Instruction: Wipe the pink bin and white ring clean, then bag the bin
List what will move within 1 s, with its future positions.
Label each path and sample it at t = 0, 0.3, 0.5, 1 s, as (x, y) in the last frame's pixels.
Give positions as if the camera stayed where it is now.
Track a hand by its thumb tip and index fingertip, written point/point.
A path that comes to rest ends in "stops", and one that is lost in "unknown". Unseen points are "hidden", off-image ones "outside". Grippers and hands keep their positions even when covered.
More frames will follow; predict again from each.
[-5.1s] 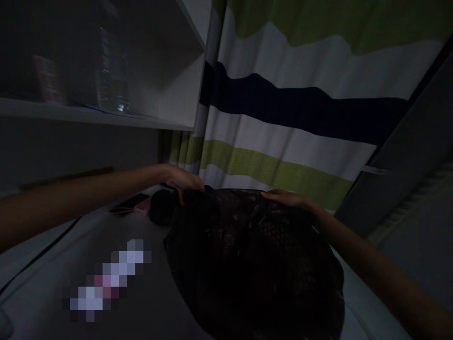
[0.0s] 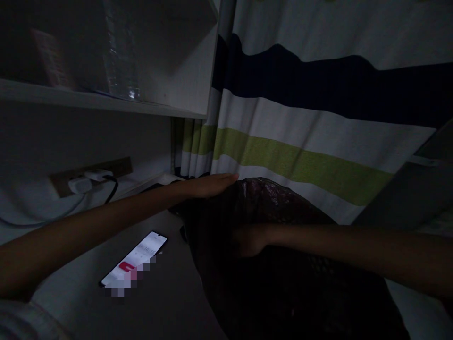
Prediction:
black plastic trash bag: (283, 264) (288, 270) (285, 271) (276, 277)
left hand: (241, 175)/(243, 188) (227, 197)/(227, 180) (222, 190)/(227, 182) (213, 177)/(221, 175)
right hand: (224, 255)/(227, 251) (242, 206)/(236, 201) (254, 199)/(247, 183) (358, 218)/(332, 213)

